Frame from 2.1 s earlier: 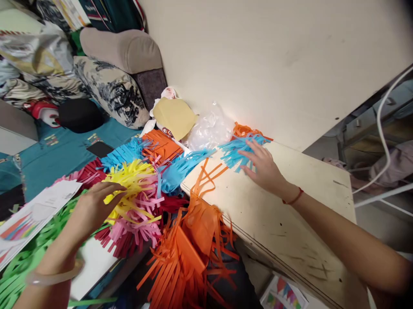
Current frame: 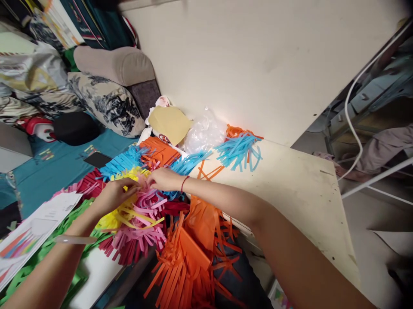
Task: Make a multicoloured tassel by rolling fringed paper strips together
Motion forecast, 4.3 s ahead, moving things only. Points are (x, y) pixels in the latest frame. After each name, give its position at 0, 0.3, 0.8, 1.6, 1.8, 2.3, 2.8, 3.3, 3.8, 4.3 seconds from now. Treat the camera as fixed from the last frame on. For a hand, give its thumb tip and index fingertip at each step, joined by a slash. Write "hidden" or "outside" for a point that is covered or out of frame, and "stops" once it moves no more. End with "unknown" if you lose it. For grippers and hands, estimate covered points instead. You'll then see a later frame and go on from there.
pink fringed paper sheet: (146, 187) (147, 186) (145, 188) (144, 189) (144, 187) (145, 185) (135, 179) (179, 133) (227, 117) (186, 140)
left hand: (140, 188)/(139, 189) (143, 191)/(144, 195) (142, 191)/(139, 186) (137, 191)/(137, 189) (137, 191)/(142, 186) (138, 194)/(145, 187) (132, 197)/(131, 200) (198, 116)/(183, 70) (227, 89)/(215, 95) (175, 153)/(162, 112)
right hand: (150, 185)/(148, 187) (150, 189)/(152, 191) (150, 188)/(152, 188) (148, 187)/(151, 193) (147, 186)/(151, 188) (150, 183)/(150, 185) (141, 152)/(140, 156) (196, 97)/(188, 101) (230, 123)/(221, 118) (216, 132)/(206, 132)

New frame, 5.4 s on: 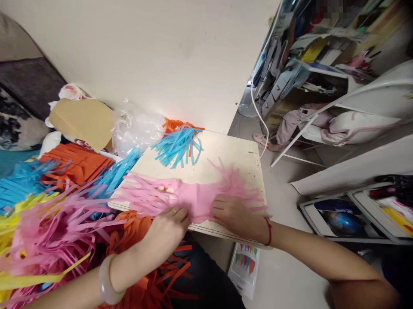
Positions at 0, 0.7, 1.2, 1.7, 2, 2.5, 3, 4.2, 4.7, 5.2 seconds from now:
left hand: (185, 221)/(186, 223) (189, 204)/(183, 212) (190, 195)/(178, 197) (141, 188)/(143, 189) (186, 204)/(199, 199) (186, 209)/(198, 195) (188, 202)/(197, 193) (178, 184)/(173, 192) (177, 182)/(169, 190) (185, 204)/(197, 192)
right hand: (210, 217)/(216, 220) (209, 196)/(214, 201) (205, 188)/(214, 192) (209, 189)/(216, 189) (208, 189)/(214, 190) (207, 188)/(212, 191) (205, 190)/(206, 188) (209, 186)/(218, 193) (208, 186)/(212, 192) (205, 188)/(199, 181)

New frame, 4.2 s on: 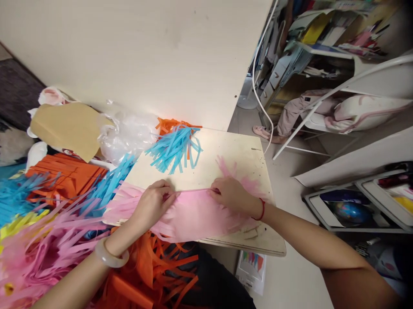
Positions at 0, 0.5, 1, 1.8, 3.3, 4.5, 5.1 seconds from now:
left hand: (177, 192)/(173, 200) (176, 188)/(168, 197) (187, 212)/(199, 198) (189, 200)/(195, 193) (172, 201)/(180, 191) (176, 189)/(171, 192) (182, 194)/(182, 197)
right hand: (212, 190)/(221, 198) (210, 189)/(215, 196) (207, 194)/(200, 186) (200, 199)/(201, 200) (205, 194)/(208, 199) (211, 188)/(216, 193) (214, 197)/(205, 193)

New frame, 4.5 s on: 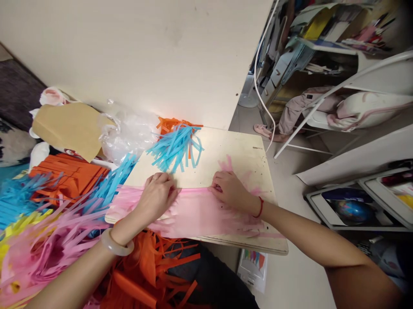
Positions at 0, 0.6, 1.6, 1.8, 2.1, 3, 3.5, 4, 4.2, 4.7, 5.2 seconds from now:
pink fringed paper sheet: (194, 206) (197, 205) (195, 204) (196, 204) (196, 203) (191, 181) (177, 177) (176, 178) (167, 180) (94, 161) (44, 200)
pink fringed paper sheet: hidden hidden hidden hidden hidden hidden (221, 219) (221, 219) (211, 222) (177, 186) (187, 196)
left hand: (178, 189)/(173, 191) (184, 193)/(183, 196) (179, 187)/(180, 191) (180, 188)/(177, 192) (185, 189)/(191, 191) (182, 167)/(190, 161) (180, 150)/(177, 144) (166, 155)/(172, 156) (156, 148)/(161, 156) outside outside
right hand: (213, 187)/(217, 192) (216, 196)/(206, 192) (211, 186)/(213, 190) (212, 186)/(214, 189) (204, 187)/(202, 190) (191, 179)/(197, 182) (171, 177)/(170, 175) (169, 168)/(172, 174) (174, 195)/(163, 188) (198, 211)/(186, 207) (126, 133)/(122, 137)

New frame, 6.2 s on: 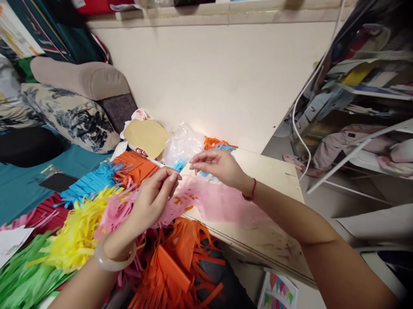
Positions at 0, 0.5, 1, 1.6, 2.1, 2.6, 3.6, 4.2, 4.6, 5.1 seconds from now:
pink fringed paper sheet: (169, 193) (199, 190) (203, 187) (200, 157) (206, 162) stops
pink fringed paper sheet: (221, 203) (221, 203) (221, 203) (221, 203) (223, 203) (231, 214) (230, 210) (233, 212) (233, 210) (236, 208)
left hand: (179, 176)/(179, 184) (207, 195)/(211, 196) (208, 197)/(217, 182) (198, 166)/(199, 156) (210, 218)/(217, 210) (226, 235)/(229, 229) (220, 210)/(215, 215) (224, 223)/(233, 213) (222, 220)/(229, 209) (223, 214)/(229, 207)
right hand: (191, 163)/(188, 160) (214, 189)/(210, 188) (213, 194)/(210, 188) (214, 152)/(212, 154) (230, 189)/(221, 184) (244, 243)/(238, 215) (247, 208)/(262, 213) (245, 209)/(252, 213) (246, 206)/(252, 212) (244, 210)/(244, 204)

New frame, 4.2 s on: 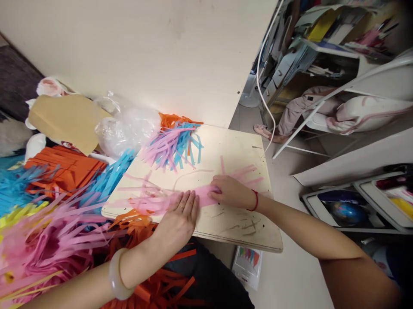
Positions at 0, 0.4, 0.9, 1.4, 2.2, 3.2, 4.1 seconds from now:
pink fringed paper sheet: (201, 197) (202, 195) (205, 195) (199, 196) (192, 193) (196, 190) (191, 191)
left hand: (188, 214)/(199, 199) (186, 211)/(196, 196) (189, 203)/(196, 193) (182, 205)/(190, 199) (178, 193)/(178, 189) (190, 192)/(194, 190) (171, 194)/(170, 197)
right hand: (212, 192)/(219, 195) (213, 189)/(220, 194) (210, 194)/(211, 187) (210, 199)/(210, 200) (208, 185)/(214, 191) (200, 191)/(201, 192) (211, 185)/(213, 189)

